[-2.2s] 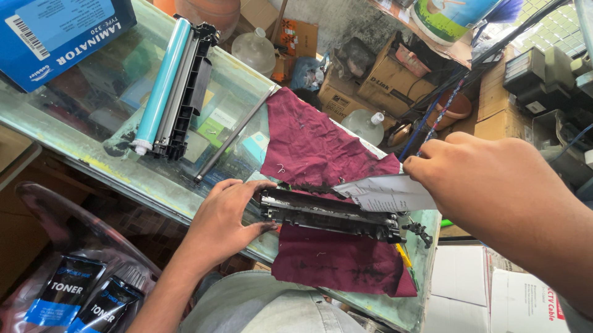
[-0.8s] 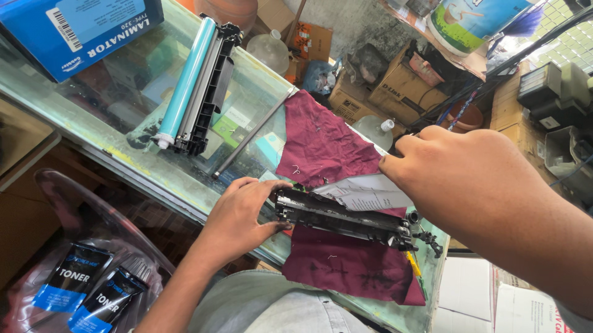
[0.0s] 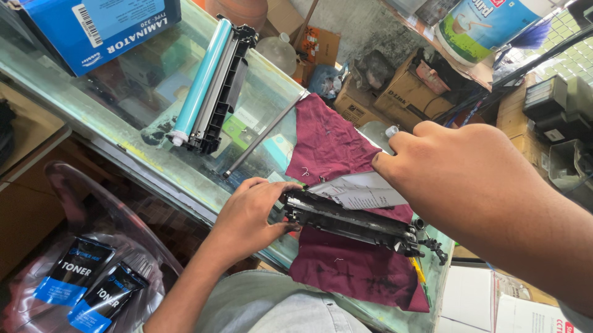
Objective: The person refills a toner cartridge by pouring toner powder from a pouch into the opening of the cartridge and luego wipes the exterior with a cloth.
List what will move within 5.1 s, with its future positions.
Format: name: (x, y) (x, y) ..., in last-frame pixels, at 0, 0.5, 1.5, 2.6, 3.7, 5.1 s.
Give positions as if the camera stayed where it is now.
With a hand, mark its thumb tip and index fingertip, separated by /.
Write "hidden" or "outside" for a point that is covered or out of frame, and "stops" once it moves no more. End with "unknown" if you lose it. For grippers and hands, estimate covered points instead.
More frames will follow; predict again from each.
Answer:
white and red toner pouch: (365, 191) (353, 187) (331, 184) (329, 182) (362, 191) (402, 201)
left hand: (294, 227)/(298, 186) (293, 228)/(295, 184) (293, 227)/(286, 210) (293, 228)/(283, 211) (293, 226)/(297, 186) (294, 227)/(297, 185)
right hand: (428, 191)/(405, 176) (418, 191)/(393, 172) (398, 181)/(376, 166) (390, 176)/(375, 163) (419, 192)/(397, 173) (455, 193)/(439, 186)

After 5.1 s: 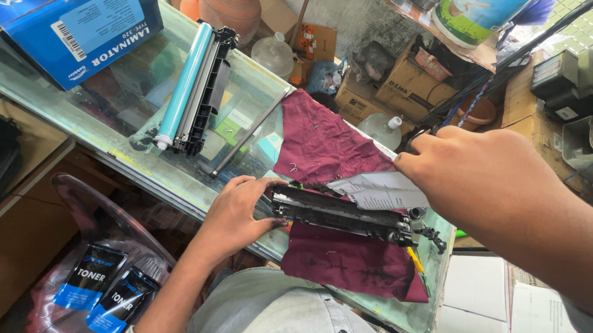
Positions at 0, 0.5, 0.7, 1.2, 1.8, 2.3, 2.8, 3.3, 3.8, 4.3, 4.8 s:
white and red toner pouch: (385, 191) (406, 195) (419, 199) (451, 208) (470, 228) (486, 206) (439, 147) (399, 162) (397, 155) stops
right hand: (440, 180)/(424, 174) (465, 195)/(445, 180) (472, 214)/(449, 183) (495, 211)/(481, 194) (518, 241)/(508, 228) (486, 229)/(486, 230) (442, 179)/(443, 177) (405, 178)/(402, 169) (425, 220)/(428, 195) (387, 263)/(405, 221) (385, 267)/(402, 224)

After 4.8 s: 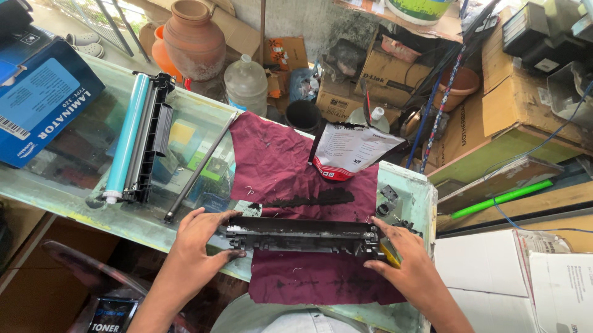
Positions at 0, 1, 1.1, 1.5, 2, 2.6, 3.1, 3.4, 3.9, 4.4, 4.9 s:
right hand: (367, 267)/(376, 219) (366, 257)/(373, 209) (365, 257)/(372, 210) (364, 254)/(371, 209) (364, 253)/(371, 209) (365, 253)/(373, 210) stops

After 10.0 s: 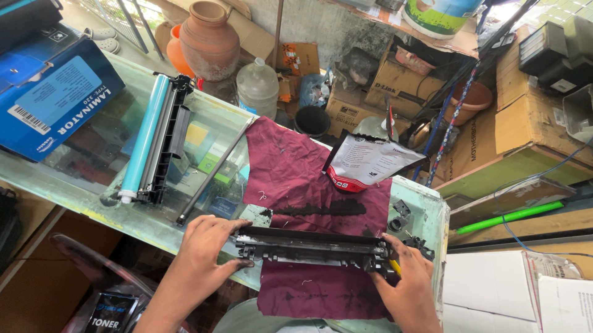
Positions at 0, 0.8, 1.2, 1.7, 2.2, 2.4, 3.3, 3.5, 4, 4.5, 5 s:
black toner cartridge hopper section: (312, 248) (313, 252) (314, 254) (349, 281) (338, 277) (326, 265) (315, 254) (311, 260) (307, 256) (305, 258) (300, 261)
white and red toner pouch: (369, 162) (369, 162) (369, 162) (369, 162) (369, 162) (369, 162) (369, 162) (353, 142) (223, 130) (174, 125) (179, 123)
left hand: (241, 265)/(247, 221) (239, 270)/(246, 227) (238, 270)/(245, 227) (272, 290)/(279, 244) (267, 284)/(273, 240) (253, 270)/(258, 226) (244, 260)/(250, 218) (242, 263)/(248, 220) (239, 264)/(242, 222) (239, 269)/(244, 224) (237, 269)/(241, 225)
right hand: (372, 272)/(386, 236) (373, 276)/(387, 239) (373, 279)/(390, 242) (418, 315)/(433, 272) (399, 312)/(417, 272) (384, 300)/(402, 258) (394, 181)/(412, 155) (374, 168)/(375, 156) (293, 128)/(285, 121) (220, 123)/(208, 105) (249, 116)/(244, 96)

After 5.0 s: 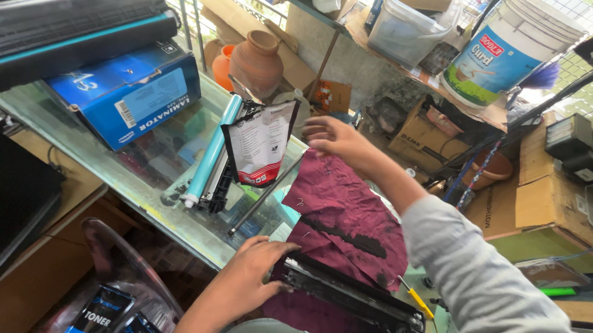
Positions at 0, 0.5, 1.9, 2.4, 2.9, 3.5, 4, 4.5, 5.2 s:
black toner cartridge hopper section: (349, 294) (350, 294) (356, 299) (356, 299) (358, 295) (359, 291) (361, 286) stops
left hand: (285, 289)/(296, 247) (283, 287)/(295, 247) (289, 286)/(302, 245) (289, 286)/(299, 243) (292, 283)/(301, 241) (292, 283)/(301, 239) (295, 277)/(301, 235) (297, 275)/(300, 236) (309, 274)/(306, 236)
right hand: (315, 145)/(310, 124) (413, 221)/(410, 210) (395, 289)/(400, 277) (400, 268)/(404, 260) (407, 258)/(408, 250) (413, 255)/(413, 247) (416, 254)/(417, 247) stops

